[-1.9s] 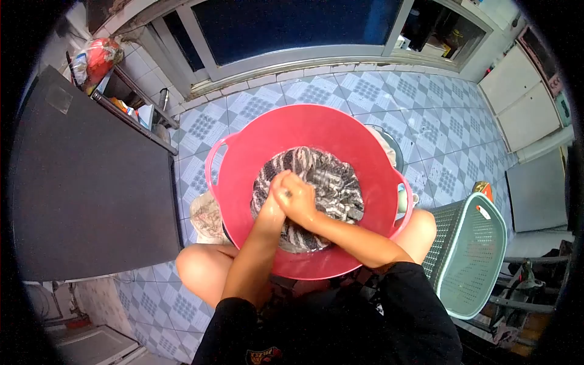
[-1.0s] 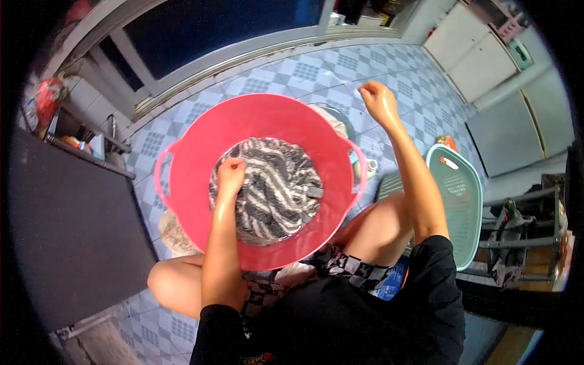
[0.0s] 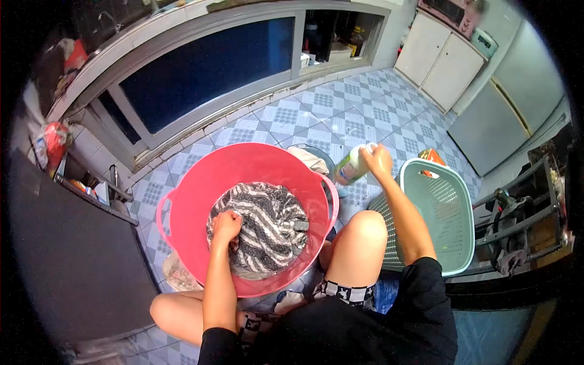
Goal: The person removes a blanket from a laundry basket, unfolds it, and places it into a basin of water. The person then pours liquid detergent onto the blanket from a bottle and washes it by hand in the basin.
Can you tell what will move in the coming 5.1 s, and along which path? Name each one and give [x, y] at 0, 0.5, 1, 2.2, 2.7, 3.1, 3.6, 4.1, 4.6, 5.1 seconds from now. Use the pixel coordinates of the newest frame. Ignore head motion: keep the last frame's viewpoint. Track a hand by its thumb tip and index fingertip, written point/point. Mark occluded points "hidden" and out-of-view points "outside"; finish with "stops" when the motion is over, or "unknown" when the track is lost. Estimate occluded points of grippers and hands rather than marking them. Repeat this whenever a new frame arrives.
detergent bottle with green label: [353, 165] [247, 183] [230, 210] [244, 157] [258, 167] [297, 163] [299, 158] [306, 150] [346, 155] [347, 156]
left hand: [239, 217]/[235, 217] [247, 202]/[232, 188] [264, 216]/[231, 185] [186, 202]/[185, 198] [191, 202]/[193, 198] [202, 202]/[203, 197] [210, 206]/[210, 202] [214, 206]/[215, 204] [217, 204]/[216, 200] [220, 209]/[220, 206]
right hand: [361, 150]/[371, 152] [288, 124]/[295, 119] [233, 192]/[240, 175] [229, 183]/[226, 173] [258, 190]/[250, 176] [287, 180]/[284, 169] [273, 190]/[270, 179] [273, 184]/[269, 173] [310, 184]/[306, 173] [331, 139]/[336, 131]

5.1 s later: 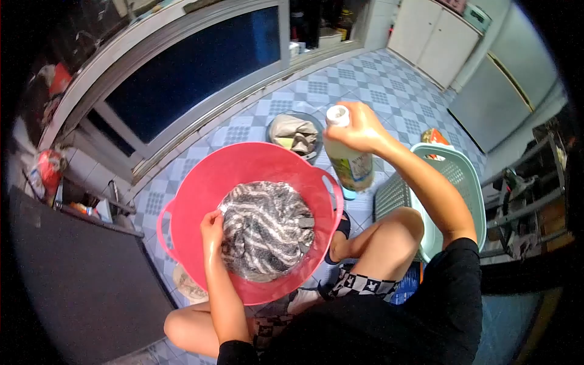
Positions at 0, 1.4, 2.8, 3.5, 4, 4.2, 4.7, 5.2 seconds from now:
gray and white striped blanket: [266, 230] [265, 227] [260, 233] [252, 228] [251, 235] stops
detergent bottle with green label: [349, 152] [363, 171] stops
left hand: [220, 215]/[220, 212] [241, 225]/[227, 224] [245, 221]/[234, 202] [198, 212]/[206, 200] [227, 209]/[237, 206] [234, 202]/[244, 200] [234, 192]/[243, 193] [234, 201]/[245, 202]
right hand: [329, 133]/[334, 123] [327, 133]/[332, 125] [257, 198]/[255, 203] [241, 192]/[247, 178] [225, 214]/[232, 211] [224, 222]/[230, 216] [226, 212]/[234, 213] [220, 227]/[228, 226]

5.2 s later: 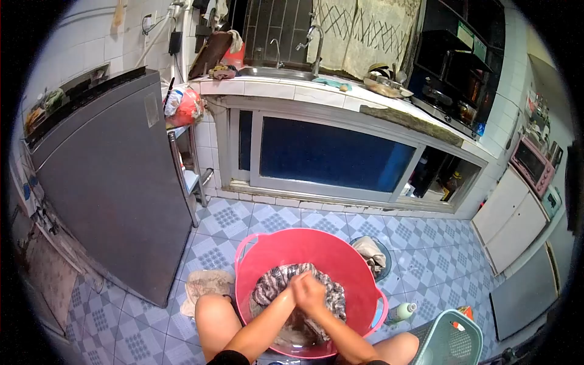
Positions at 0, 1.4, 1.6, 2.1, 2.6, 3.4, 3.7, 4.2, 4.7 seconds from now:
gray and white striped blanket: [298, 303] [303, 301] [305, 299] [308, 298] [306, 302] [306, 299] [313, 298] [312, 302] [309, 302]
right hand: [300, 281]/[304, 284] [312, 274]/[315, 279] [306, 277]/[309, 282] [293, 284]/[301, 288] [316, 272]/[316, 273] [311, 274]/[318, 275] [295, 284]/[300, 284] [311, 274]/[314, 276] [311, 278]/[312, 278]

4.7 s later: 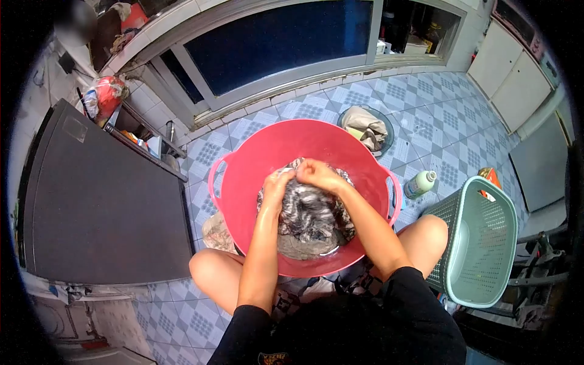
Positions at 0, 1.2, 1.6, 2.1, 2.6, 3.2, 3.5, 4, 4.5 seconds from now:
gray and white striped blanket: [307, 208] [306, 209] [302, 208] [304, 207] [305, 206] [302, 208] [303, 207] [298, 200] [301, 205]
left hand: [292, 174]/[293, 172] [291, 175]/[304, 175] [296, 178]/[307, 179] [296, 178]/[306, 180] [292, 179]/[301, 180] [283, 169]/[292, 171] [302, 179]/[303, 180] [266, 163]/[281, 160] [288, 180]/[298, 178]
right hand: [298, 179]/[300, 178] [293, 177]/[299, 168] [295, 173]/[303, 175] [295, 174]/[302, 176] [290, 179]/[296, 181] [296, 172]/[300, 160] [305, 163]/[308, 163] [297, 165]/[295, 156] [284, 180]/[290, 178]

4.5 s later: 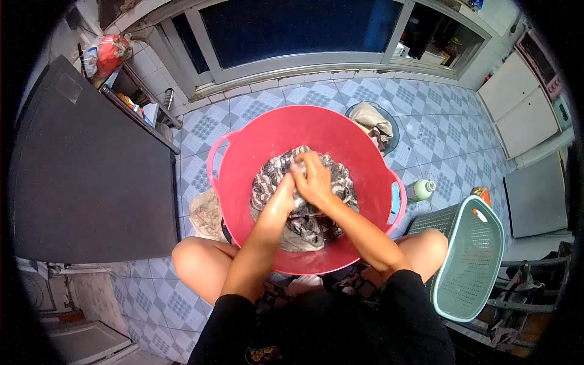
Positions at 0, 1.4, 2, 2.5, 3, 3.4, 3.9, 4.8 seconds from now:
gray and white striped blanket: [303, 197] [317, 184] [301, 190] [303, 195] stops
left hand: [292, 168]/[302, 168] [286, 162]/[291, 159] [281, 144]/[297, 145] [297, 168]/[308, 170] [287, 169]/[298, 171] [292, 168]/[305, 169] [300, 157]/[310, 158] [276, 184]/[266, 181]
right hand: [291, 169]/[297, 167] [368, 128]/[366, 121] [315, 148]/[307, 142] [283, 177]/[291, 173] [278, 181]/[285, 182] [286, 174]/[292, 176] [335, 154]/[341, 146] [311, 175]/[311, 175]

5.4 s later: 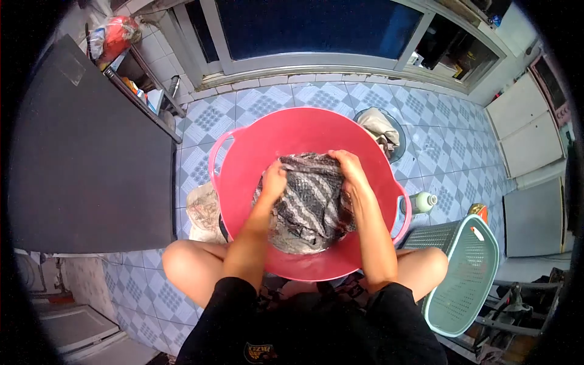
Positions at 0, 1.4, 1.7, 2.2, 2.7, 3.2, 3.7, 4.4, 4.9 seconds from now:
left hand: [284, 170]/[283, 166] [278, 162]/[295, 165] [285, 166]/[297, 172] [296, 171]/[306, 177] [303, 190]/[292, 176] [267, 156]/[280, 151] [278, 172]/[290, 172] [292, 145]/[296, 146] [286, 155]/[300, 158]
right hand: [329, 153]/[328, 157] [272, 181]/[281, 178] [274, 187]/[280, 181] [294, 168]/[302, 169] [318, 183]/[327, 163] [287, 165]/[286, 159] [272, 185]/[279, 184] [311, 182]/[313, 171] [279, 170]/[291, 171]

